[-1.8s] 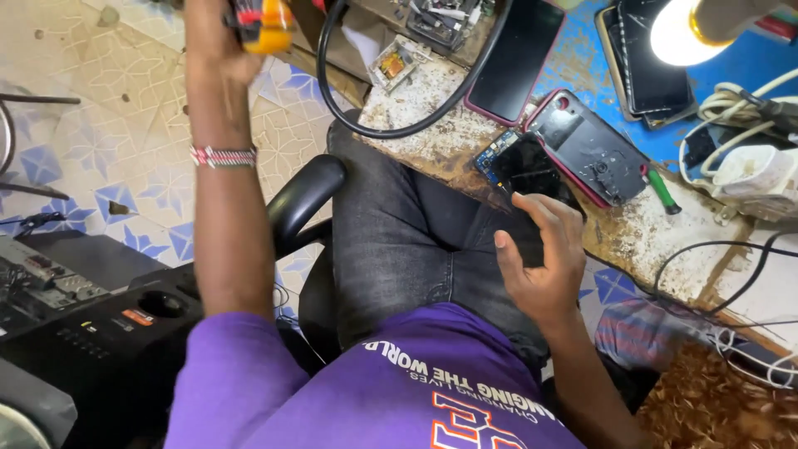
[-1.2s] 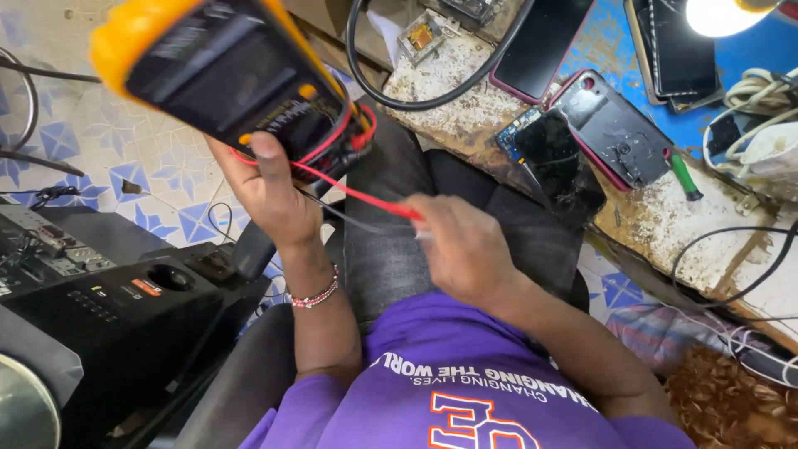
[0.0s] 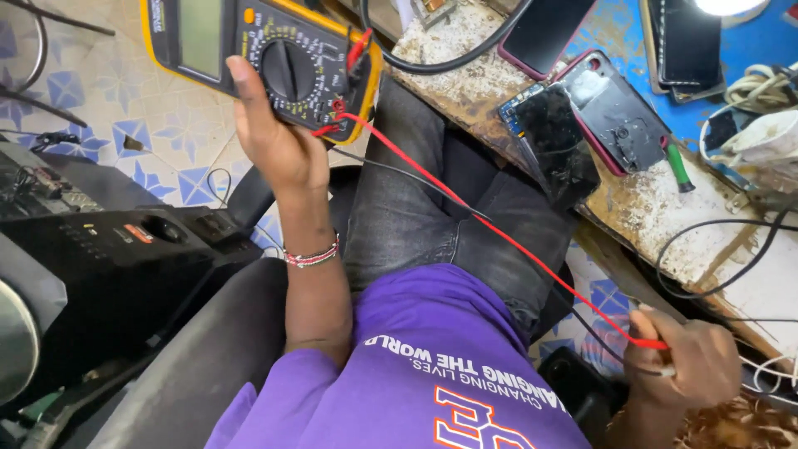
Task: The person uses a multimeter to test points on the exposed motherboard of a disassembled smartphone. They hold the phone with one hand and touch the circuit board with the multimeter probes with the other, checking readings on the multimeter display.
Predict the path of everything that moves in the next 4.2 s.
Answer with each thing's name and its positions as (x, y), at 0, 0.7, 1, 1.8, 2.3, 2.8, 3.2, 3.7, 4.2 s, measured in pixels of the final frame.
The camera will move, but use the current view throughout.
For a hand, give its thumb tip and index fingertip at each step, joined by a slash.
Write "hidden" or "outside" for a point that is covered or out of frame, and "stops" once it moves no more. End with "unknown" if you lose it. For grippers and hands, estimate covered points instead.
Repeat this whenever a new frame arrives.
yellow and grey multimeter: (256, 56) (239, 51) (390, 46) (464, 4) outside stops
red test probe with lead: (651, 344) hidden hidden (567, 266) (545, 226) (487, 214) (447, 165) (401, 138) (414, 131)
grey test probe with black lead: (658, 370) hidden hidden (575, 270) (567, 236) (561, 207) (605, 210) (607, 183) (612, 161)
left hand: (240, 72)/(263, 36) (195, 44)/(221, 23) (364, 26)/(374, 13) outside (522, 233)/(517, 208) (527, 205)/(527, 218) (476, 169)/(497, 195) (439, 128)/(428, 139) (446, 104)/(457, 128)

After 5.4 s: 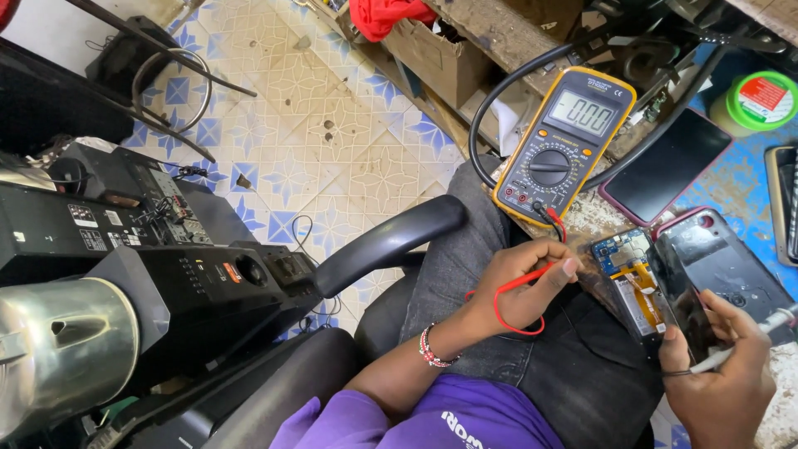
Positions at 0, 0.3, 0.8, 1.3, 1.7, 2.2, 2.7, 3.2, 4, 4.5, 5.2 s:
red test probe with lead: (529, 277) (525, 275) (538, 278) (551, 275) (561, 266) (563, 273) (578, 273) (601, 267) (591, 270) stops
grey test probe with black lead: (746, 342) (737, 335) (737, 336) (762, 344) (778, 346) (786, 340) (789, 339) outside (791, 352) (793, 354) (777, 355)
black phone screen panel: (682, 294) (679, 289) (680, 290) (694, 293) (701, 291) (706, 286) (707, 285) (708, 283) (697, 286) (703, 291) (688, 290)
left hand: (573, 262)/(571, 272) (569, 261)/(571, 270) (582, 279)/(589, 279) (589, 284)/(576, 274) (593, 281)/(592, 274) (595, 279)/(609, 268) (603, 279)/(603, 264) (618, 272)/(629, 266) stops
right hand: (671, 329)/(716, 298) (682, 331)/(709, 298) (699, 325)/(703, 301) (711, 323)/(722, 310) (720, 322)/(742, 308) (726, 321)/(752, 304) (727, 316)/(759, 299) (728, 317)/(766, 304) (722, 322)/(748, 313) (726, 324)/(751, 316) (719, 322)/(731, 315)

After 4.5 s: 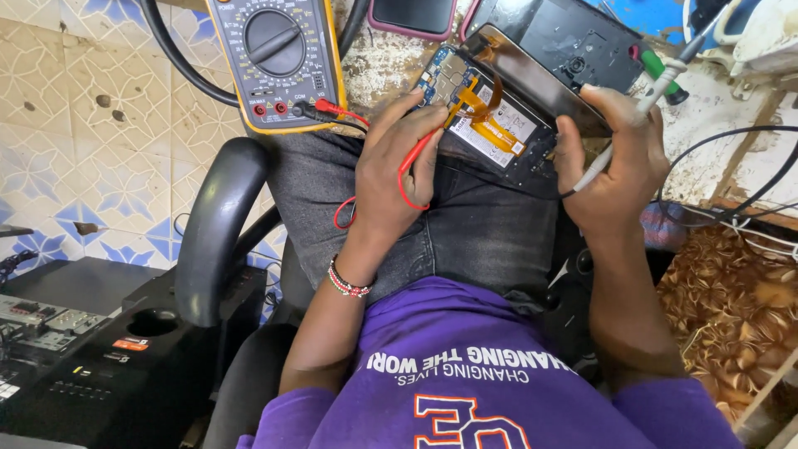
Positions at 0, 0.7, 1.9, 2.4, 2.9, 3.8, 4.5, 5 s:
red test probe with lead: (420, 147) (417, 146) (410, 148) (413, 135) (413, 136) (408, 143) (390, 140) (395, 141)
grey test probe with black lead: (638, 112) (626, 119) (626, 121) (630, 126) (633, 130) (581, 197) (598, 207) (592, 196)
black phone screen panel: (539, 81) (526, 87) (543, 69) (551, 59) (558, 50) (538, 60) stops
left hand: (433, 132)/(443, 114) (437, 131)/(443, 113) (427, 135)/(430, 112) (429, 127)/(433, 106) (429, 130)/(433, 111) (430, 132)/(434, 111) (409, 130)/(422, 112) (415, 129)/(425, 112)
right hand: (569, 114)/(588, 92) (564, 113)/(570, 101) (565, 111)/(597, 77) unknown

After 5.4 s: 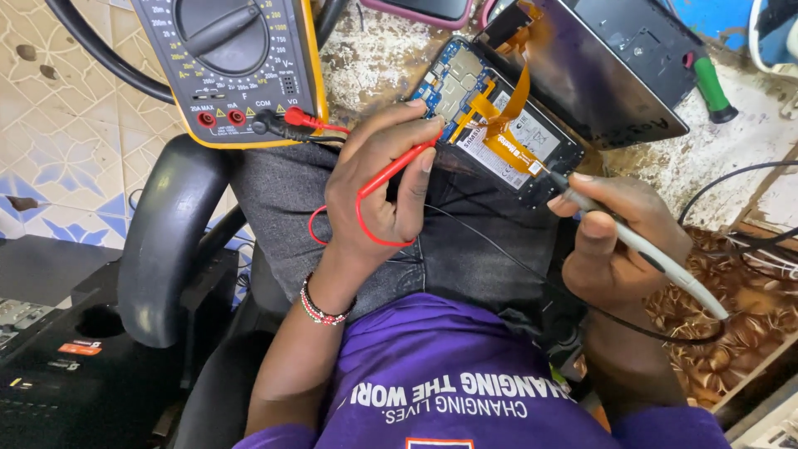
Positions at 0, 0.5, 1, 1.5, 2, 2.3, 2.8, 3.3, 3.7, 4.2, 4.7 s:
red test probe with lead: (398, 166) (395, 165) (393, 166) (396, 164) (397, 160) (407, 149) (407, 142) (410, 144) (407, 148) stops
grey test probe with black lead: (636, 243) (649, 243) (642, 244) (655, 251) (583, 245) (581, 218) (583, 230) (584, 235) (585, 232) (590, 229) (591, 236)
right hand: (596, 217)/(583, 180) (611, 219)/(590, 182) (602, 222)/(582, 184) (621, 228)/(598, 193) (558, 252)/(546, 208) (554, 197)/(539, 148) (555, 207)/(548, 165) (557, 219)/(543, 172) (561, 215)/(551, 168) (558, 213)/(549, 164) (563, 220)/(558, 175)

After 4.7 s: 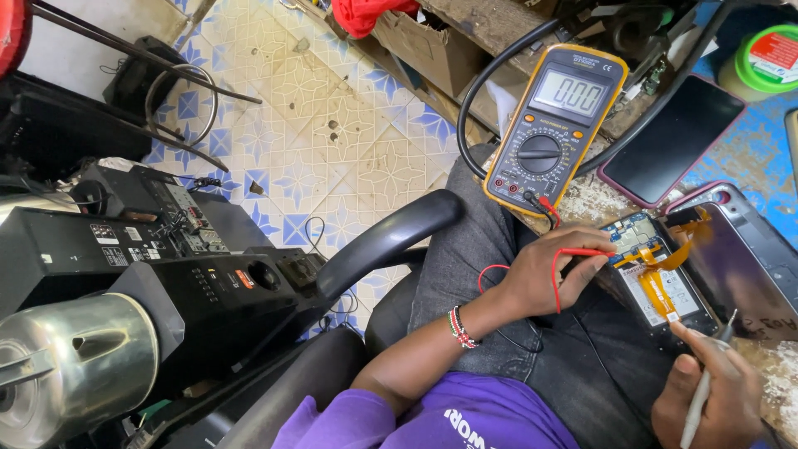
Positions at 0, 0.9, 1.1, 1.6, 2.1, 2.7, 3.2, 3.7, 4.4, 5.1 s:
red test probe with lead: (585, 252) (581, 258) (580, 258) (578, 261) (583, 270) (578, 249) (590, 283) (581, 292) (624, 289) (594, 312)
grey test probe with black lead: (704, 380) (717, 387) (705, 373) (723, 355) (730, 374) (669, 291) (667, 320) (665, 326) (705, 321) (682, 332)
left hand: (604, 257)/(613, 247) (605, 262)/(616, 251) (605, 261)/(618, 249) (604, 265)/(617, 252) (604, 275)/(615, 266) (596, 255)/(606, 255) (614, 301)/(621, 291) (606, 309)/(615, 298) (518, 248)/(537, 242) (608, 326)/(599, 320)
right hand: (684, 352)/(687, 326) (700, 360)/(711, 327) (682, 330)/(705, 312) (685, 314)/(685, 301) (683, 347)/(685, 333) (637, 312)/(632, 284) (622, 303)/(622, 294) (636, 298)/(634, 300) (664, 301)/(657, 305) (650, 304)/(637, 305)

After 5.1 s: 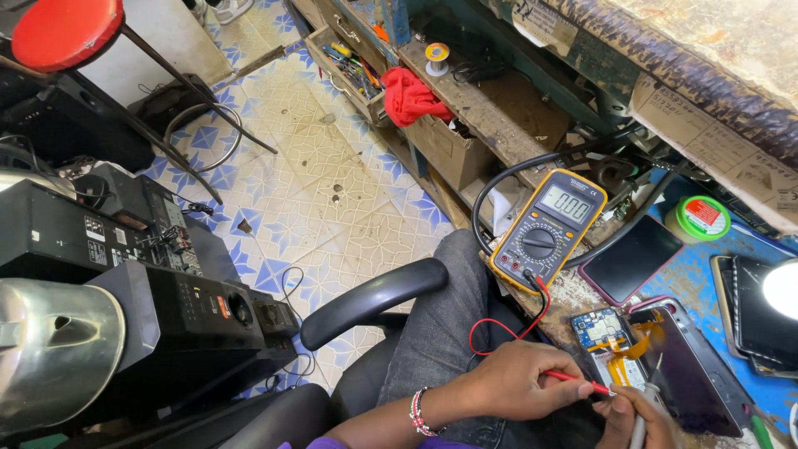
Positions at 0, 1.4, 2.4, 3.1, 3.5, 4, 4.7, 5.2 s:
red test probe with lead: (576, 380) (556, 378) (569, 380) (566, 385) (570, 389) (586, 396) (555, 376) (544, 336)
grey test probe with black lead: (643, 418) (620, 406) (642, 414) (639, 420) (637, 423) (647, 425) outside (670, 429)
left hand: (589, 392)/(578, 390) (578, 390)/(526, 376) (577, 390)/(581, 389) (570, 393)/(573, 403) (570, 395)/(580, 410) (576, 391)/(610, 396) (586, 407)/(592, 398) (566, 341)/(578, 333)
right hand: (618, 387)/(605, 390) (584, 390)/(584, 384) (614, 399)/(611, 398) (616, 393)/(616, 391) (610, 392)/(611, 393) (619, 395)/(618, 402) (603, 408)/(599, 408) (674, 430)/(653, 385)

